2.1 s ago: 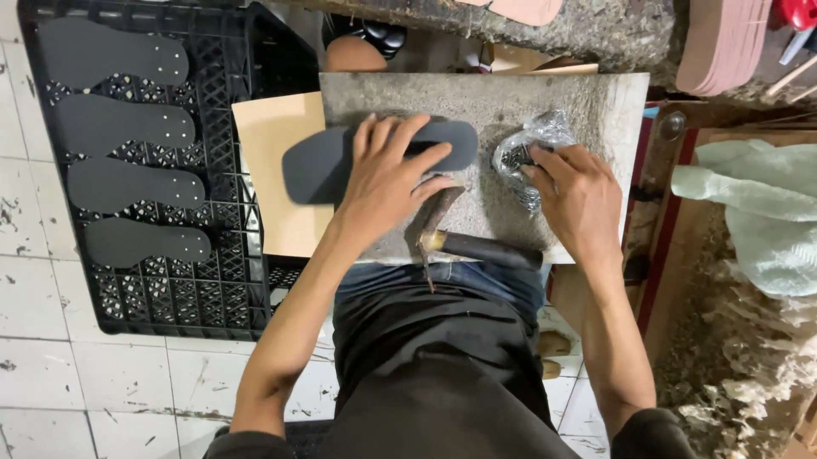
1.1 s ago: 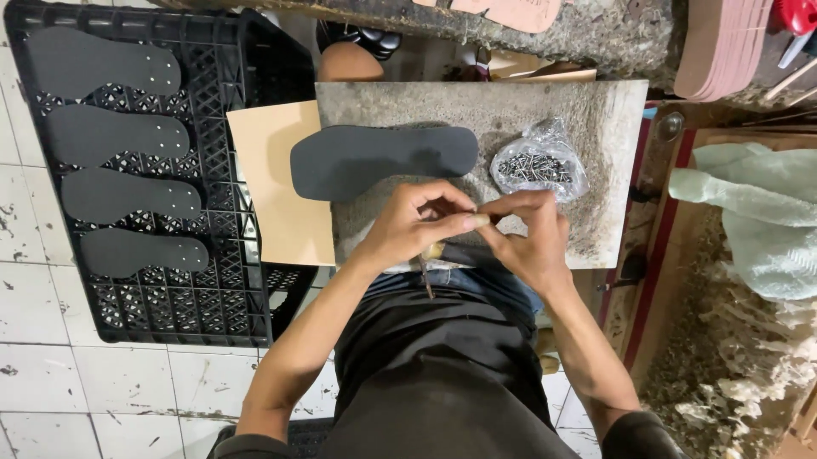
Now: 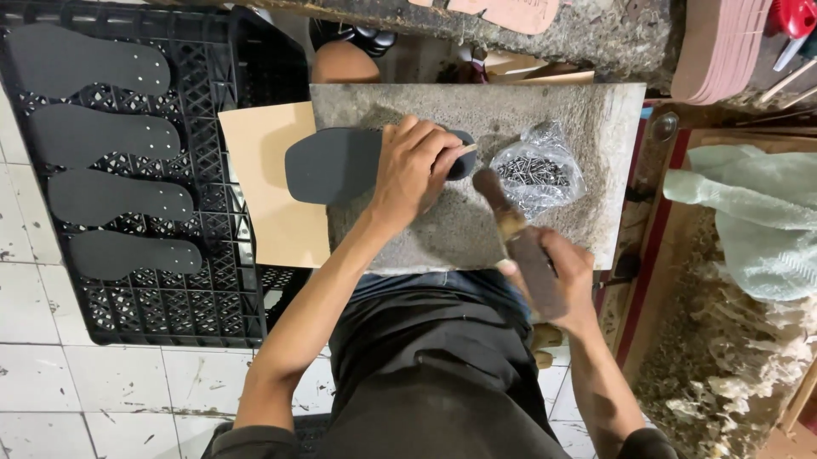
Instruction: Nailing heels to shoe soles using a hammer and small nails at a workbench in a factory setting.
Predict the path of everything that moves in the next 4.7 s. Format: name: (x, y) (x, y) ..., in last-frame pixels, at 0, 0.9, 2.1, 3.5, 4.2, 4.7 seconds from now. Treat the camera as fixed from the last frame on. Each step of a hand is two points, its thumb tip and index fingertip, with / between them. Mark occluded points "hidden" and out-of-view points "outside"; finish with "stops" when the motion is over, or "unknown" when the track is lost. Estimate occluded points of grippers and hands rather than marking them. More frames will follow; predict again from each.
black shoe sole with heel: (373, 161) (357, 161) (355, 171) (373, 165) stops
cobbler's hammer: (517, 240) (509, 185) (485, 199) (432, 266) stops
small nail: hidden hidden hidden hidden (458, 202) (466, 169)
left hand: (467, 146)/(458, 149) (449, 148)/(446, 152) (431, 184)/(428, 136) (421, 174)/(452, 153) (456, 215)/(455, 201) (461, 163)/(458, 167)
right hand: (504, 262)/(515, 252) (495, 214)/(493, 201) (481, 221)/(483, 208) (511, 176)/(515, 175) (466, 205)/(463, 215) (446, 278)/(452, 256)

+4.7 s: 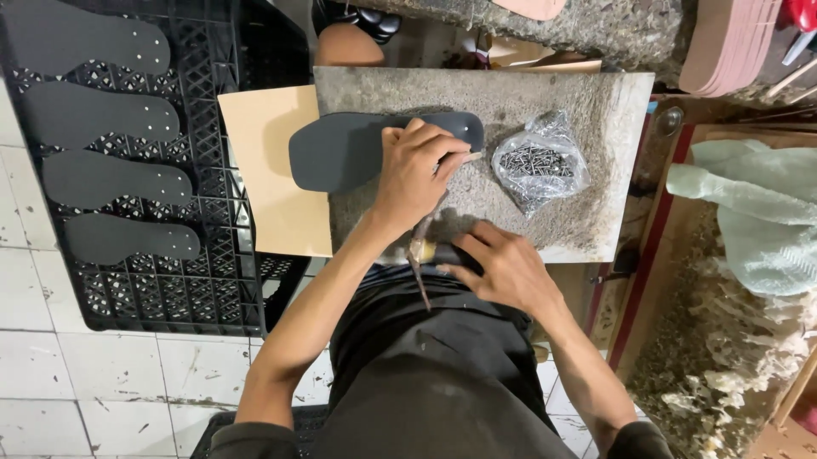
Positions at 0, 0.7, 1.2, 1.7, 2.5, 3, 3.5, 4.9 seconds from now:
cobbler's hammer: (437, 254) (540, 212) (513, 198) (588, 272) (508, 185) (545, 231) (488, 212) (431, 252)
left hand: (470, 149)/(467, 154) (464, 152)/(462, 164) (458, 158)/(460, 160) (432, 170)/(434, 115) (430, 171)/(431, 115) (431, 171)/(429, 121) (434, 171)/(433, 116) (472, 210)/(475, 194)
right hand: (450, 267)/(456, 245) (516, 237)/(517, 225) (497, 228)/(506, 198) (514, 236)/(515, 206) (491, 219)/(509, 190) (501, 232)/(502, 229) (480, 236)/(493, 222) (485, 203)/(486, 187)

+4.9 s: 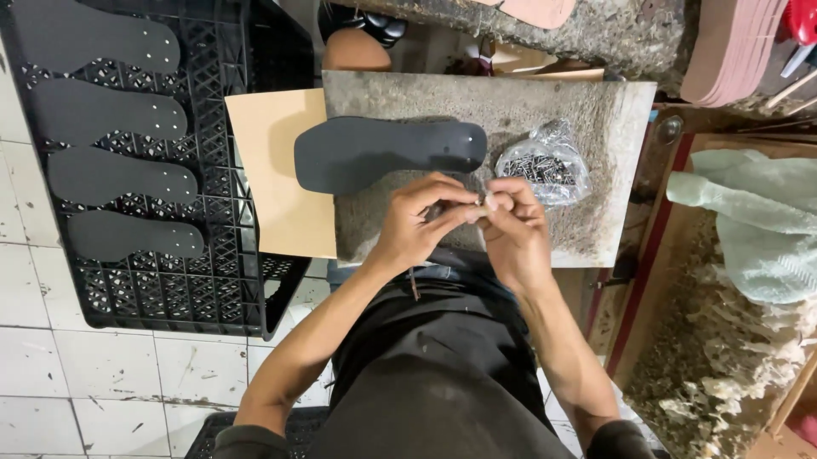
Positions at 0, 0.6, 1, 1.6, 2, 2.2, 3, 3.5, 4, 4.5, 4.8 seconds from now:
black shoe sole with heel: (389, 148) (374, 146) (383, 144) (389, 146) (385, 150) (382, 152) (371, 151) stops
cobbler's hammer: (437, 258) (437, 258) (437, 258) (434, 251) (487, 249) (524, 218) (488, 176) (512, 175) (489, 172) (561, 221) (542, 205)
small nail: (483, 207) (433, 167) (441, 154) (462, 137) (463, 136) (461, 136) hidden hidden hidden hidden (463, 140)
left hand: (478, 209)/(481, 194) (413, 165)/(414, 162) (425, 153)/(424, 154) (453, 134)/(444, 138) (452, 135)/(444, 140) (447, 135)/(443, 142) (439, 133)/(439, 146) (448, 148)/(439, 135) (416, 168)/(416, 126) (446, 150)/(436, 131) (444, 146)/(445, 139)
right hand: (490, 203)/(491, 187) (465, 151)/(471, 140) (478, 144)/(482, 135) (451, 271)/(456, 244) (487, 275)/(488, 247) (509, 253)/(517, 227) (490, 217)/(491, 190) (502, 212)/(502, 190) (484, 215)/(487, 192) (539, 254)/(531, 225) (520, 240)/(515, 237)

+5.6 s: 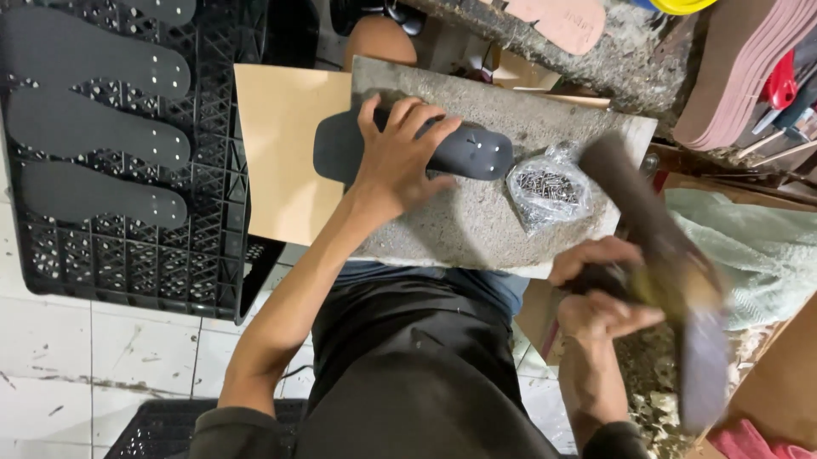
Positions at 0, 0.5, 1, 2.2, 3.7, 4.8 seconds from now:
black shoe sole with heel: (411, 148) (413, 151) (416, 155) (436, 146) (430, 147) (427, 155)
cobbler's hammer: (657, 278) (574, 275) (509, 213) (466, 261) (547, 240) (555, 220)
small nail: hidden hidden hidden (558, 201) (491, 171) (483, 171)
left hand: (451, 182)/(460, 123) (448, 177)/(458, 132) (444, 171)/(458, 133) (500, 197)/(506, 185) (491, 168)/(485, 171) (471, 191)/(479, 156)
right hand: (596, 284)/(575, 250) (543, 281)/(541, 245) (498, 239)/(511, 226) (561, 199)/(564, 197) (523, 268)/(529, 250) (536, 259)/(528, 246)

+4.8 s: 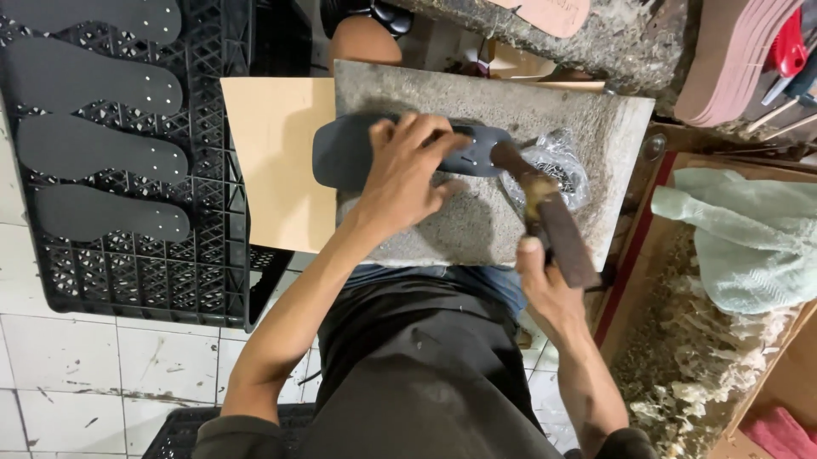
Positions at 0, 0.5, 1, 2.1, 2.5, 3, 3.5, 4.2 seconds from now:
black shoe sole with heel: (408, 150) (404, 154) (405, 153) (458, 178) (384, 164) (122, 283) (44, 336) (52, 314)
cobbler's hammer: (545, 208) (579, 241) (557, 250) (428, 242) stops
left hand: (458, 183)/(463, 147) (440, 175)/(451, 130) (434, 173)/(447, 129) (440, 209)/(463, 182) (398, 228)/(394, 217) (246, 271)/(236, 260) (116, 315)/(115, 308) (129, 300)/(131, 300)
right hand: (526, 249)/(520, 236) (607, 290)/(550, 269) (524, 250)/(518, 234) (529, 226)/(504, 188) (432, 227)/(454, 198) (247, 277)/(247, 260) (150, 305)/(134, 295) (153, 302)/(144, 284)

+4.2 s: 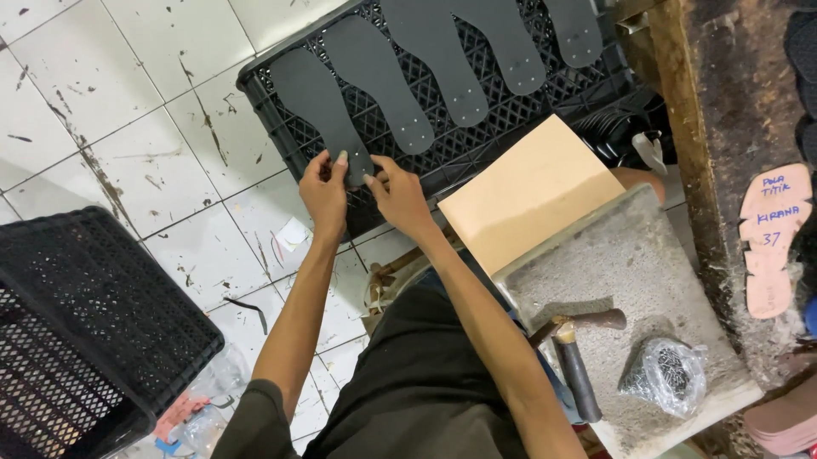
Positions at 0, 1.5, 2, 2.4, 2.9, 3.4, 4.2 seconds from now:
black shoe sole with heel: (327, 115) hidden hidden hidden hidden (413, 167) (413, 167)
black shoe sole with heel: hidden hidden hidden hidden outside (787, 348) (673, 405)
left hand: (345, 154)/(334, 151) (763, 311)/(763, 303) (764, 312)/(754, 305) (765, 313)/(755, 309) outside/(808, 297) outside (738, 401)/(712, 382)
right hand: (366, 177)/(370, 157) outside unknown

